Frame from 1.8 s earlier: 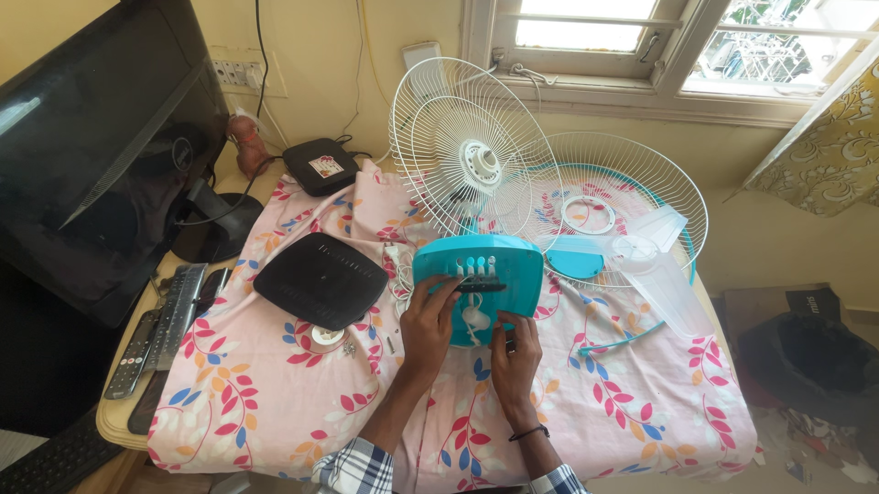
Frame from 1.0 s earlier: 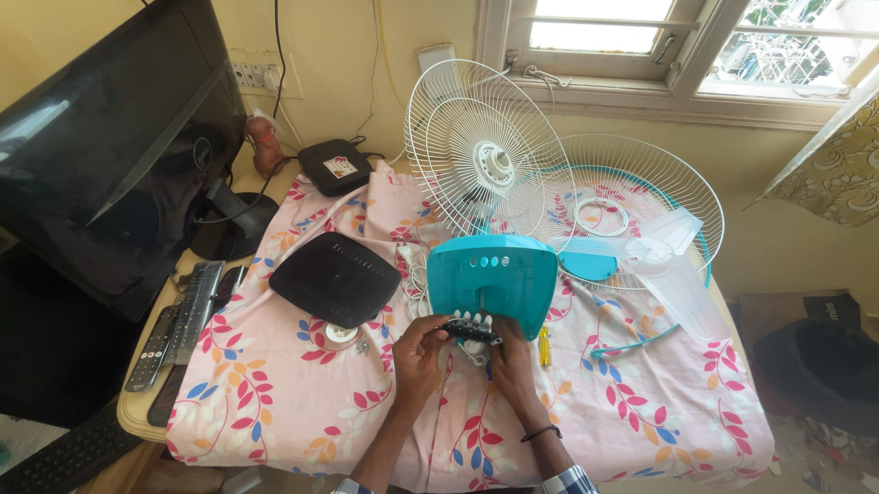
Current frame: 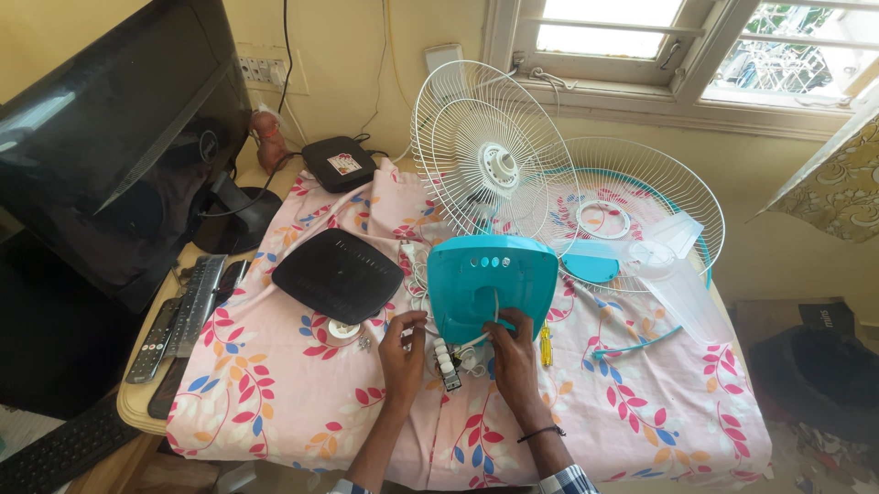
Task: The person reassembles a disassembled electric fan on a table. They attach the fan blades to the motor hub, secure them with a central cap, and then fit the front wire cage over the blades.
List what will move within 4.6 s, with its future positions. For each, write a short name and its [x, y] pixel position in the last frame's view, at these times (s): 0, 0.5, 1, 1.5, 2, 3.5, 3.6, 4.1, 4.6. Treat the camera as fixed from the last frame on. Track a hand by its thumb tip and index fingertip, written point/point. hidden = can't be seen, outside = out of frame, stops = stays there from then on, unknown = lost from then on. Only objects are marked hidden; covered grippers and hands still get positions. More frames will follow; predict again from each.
left hand: [420, 327]/[424, 315] [452, 298]/[443, 310] [446, 287]/[437, 301] [443, 287]/[438, 297] [434, 289]/[434, 293] [455, 321]/[453, 315] [477, 325]/[473, 316] [530, 330]/[499, 327] [521, 324]/[497, 326]
right hand: [496, 337]/[486, 325] [495, 339]/[485, 326] [479, 345]/[469, 334] [485, 347]/[470, 327] [531, 322]/[542, 310] [552, 321]/[546, 318] [546, 322]/[543, 317] [560, 323]/[552, 319] [546, 300]/[551, 289]

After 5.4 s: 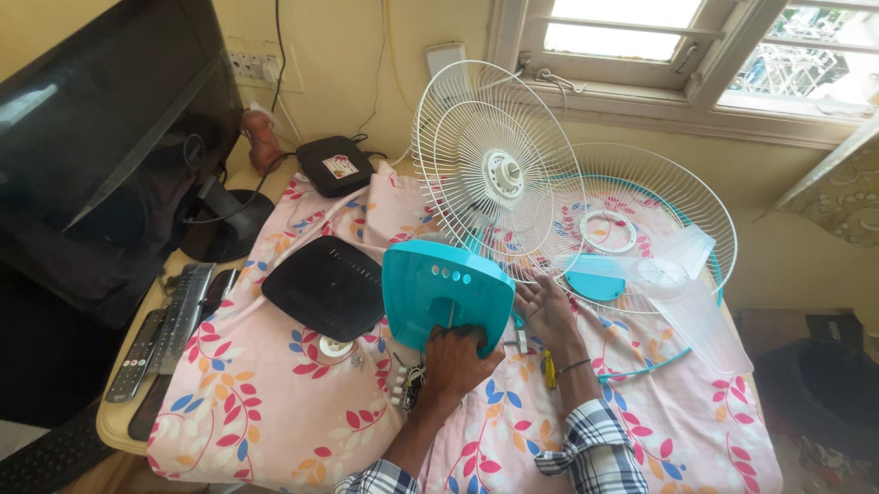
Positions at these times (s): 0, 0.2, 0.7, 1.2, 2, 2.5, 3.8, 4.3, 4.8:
turquoise fan body with white rear guard: [482, 224] [484, 224] [480, 229] [483, 230] [485, 231] [482, 237] [482, 230] [482, 235] [471, 241]
left hand: [499, 346]/[481, 348] [500, 344]/[483, 345] [504, 350]/[487, 350] [503, 357]/[485, 357] [491, 355]/[480, 359] [482, 360]/[467, 358] [461, 345]/[438, 343] [453, 347]/[434, 349] [449, 351]/[432, 352]
right hand: [539, 275]/[522, 271] [537, 275]/[527, 270] [521, 287]/[513, 285] [523, 280]/[507, 274] [529, 286]/[531, 267] [533, 278]/[524, 274] [539, 278]/[547, 274] [590, 286]/[577, 295] [511, 320]/[514, 320]

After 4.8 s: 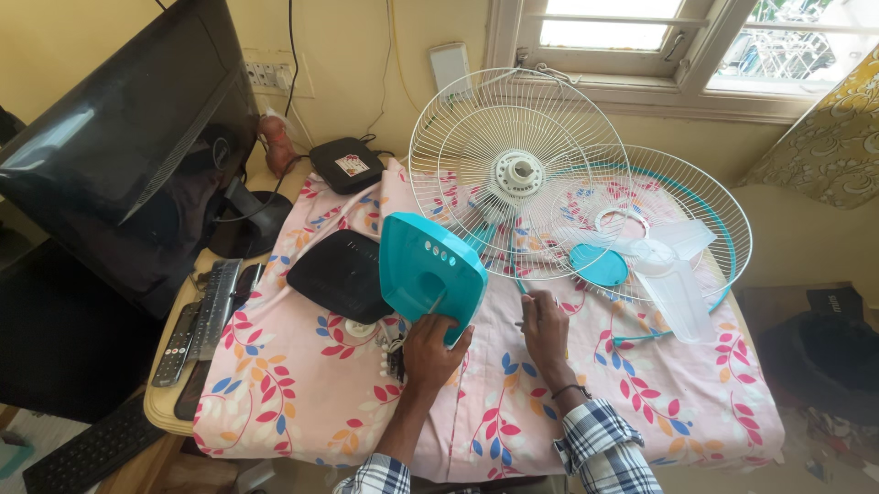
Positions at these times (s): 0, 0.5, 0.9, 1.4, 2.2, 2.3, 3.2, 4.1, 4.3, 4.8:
turquoise fan body with white rear guard: [488, 222] [497, 221] [495, 216] [495, 216] [495, 216] [495, 216] [495, 216] [481, 206] [490, 207] [488, 218]
left hand: [470, 327]/[453, 329] [453, 321]/[449, 319] [515, 362]/[513, 358] [508, 326]/[504, 301] [472, 319]/[471, 310] [470, 317]/[469, 308] [471, 316]/[468, 304] [466, 253]/[463, 226] stops
right hand: [526, 298]/[528, 299] [530, 301]/[532, 295] [521, 306]/[537, 279] [521, 304]/[526, 276] [560, 295]/[555, 292] [571, 294]/[561, 293] [540, 282]/[540, 272] [560, 272]/[547, 265] [584, 267]/[548, 265] [554, 283]/[562, 268]

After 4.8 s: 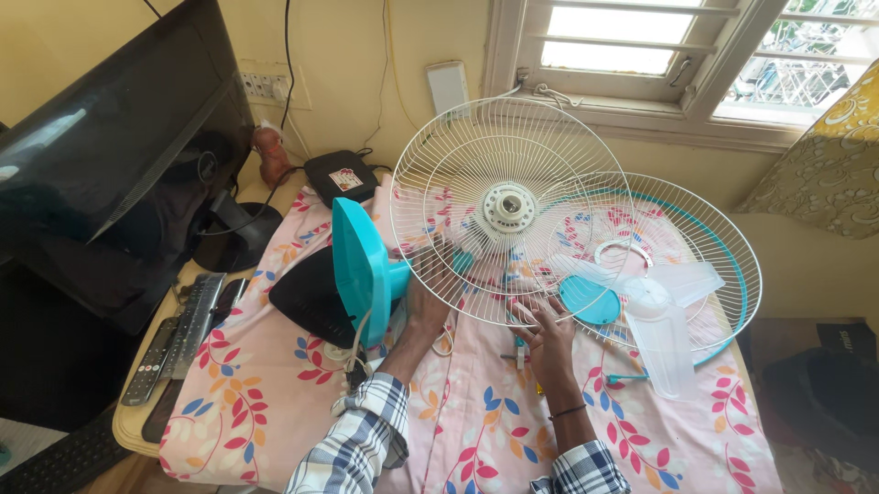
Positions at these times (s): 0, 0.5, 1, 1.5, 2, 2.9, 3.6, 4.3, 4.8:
turquoise fan body with white rear guard: [468, 243] [468, 239] [447, 249] [412, 272] [411, 278] [412, 279] [414, 272] [418, 279] [419, 283]
left hand: [449, 277]/[447, 250] [458, 271]/[446, 244] [428, 279]/[424, 253] [395, 307]/[393, 277] [401, 321]/[399, 290] [341, 326]/[352, 312] [358, 292]/[359, 273] [365, 313]/[344, 300] [468, 278]/[456, 251]
right hand: [537, 312]/[548, 295] [531, 312]/[551, 282] [513, 336]/[537, 297] [464, 359]/[496, 327] [490, 345]/[508, 318] [589, 291]/[606, 281] [546, 317]/[555, 292] [541, 332]/[555, 315] [550, 334]/[581, 323]

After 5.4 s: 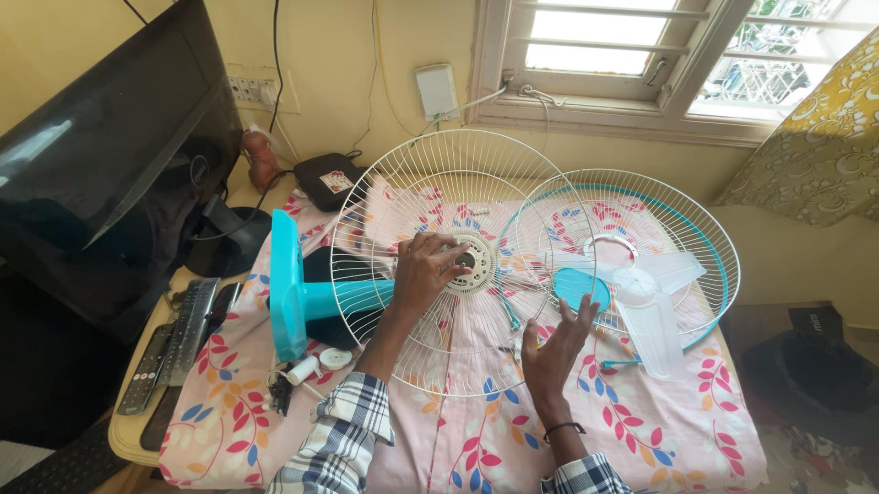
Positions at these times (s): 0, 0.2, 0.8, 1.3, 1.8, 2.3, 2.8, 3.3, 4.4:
translucent white three-blade propeller: [636, 285] [636, 285] [636, 285] [636, 285] [636, 285] [636, 285] [645, 290] [690, 268] [492, 259]
left hand: [470, 275]/[468, 245] [472, 269]/[465, 254] [472, 265]/[469, 252] [477, 277]/[469, 250] [469, 275]/[467, 251] [467, 273]/[463, 251] [465, 271]/[463, 248] [462, 269]/[458, 247] [453, 271]/[447, 259]
right hand: [532, 322]/[562, 298] [530, 324]/[555, 306] [523, 330]/[546, 311] [513, 331]/[524, 308] [597, 301]/[612, 289] [582, 317]/[590, 301] [616, 313]/[652, 291] [646, 305]/[690, 288] [479, 320]/[518, 276]

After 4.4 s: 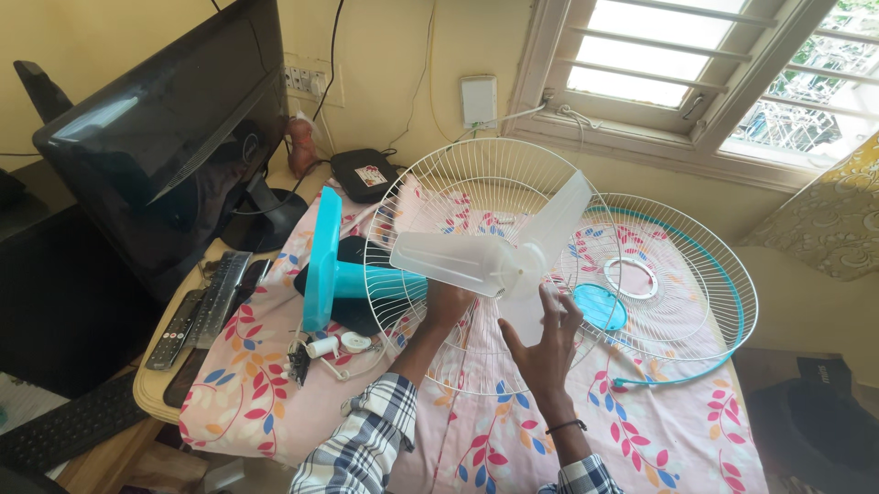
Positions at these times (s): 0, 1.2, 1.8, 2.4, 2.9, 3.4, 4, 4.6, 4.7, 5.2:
translucent white three-blade propeller: [522, 266] [506, 274] [503, 275] [494, 265] stops
left hand: [477, 277]/[472, 264] [483, 292]/[480, 279] [478, 290]/[480, 276] [475, 294]/[472, 281] [475, 295]/[472, 282] [471, 297]/[473, 288] [474, 297]/[478, 280] [480, 292]/[476, 271] [480, 293]/[476, 275] [476, 298]/[479, 283]
right hand: [501, 324]/[544, 286] [480, 303]/[522, 267] [479, 302]/[529, 263] [476, 303]/[522, 259] [480, 300]/[514, 270] [480, 298]/[512, 267] [479, 298]/[510, 266] stops

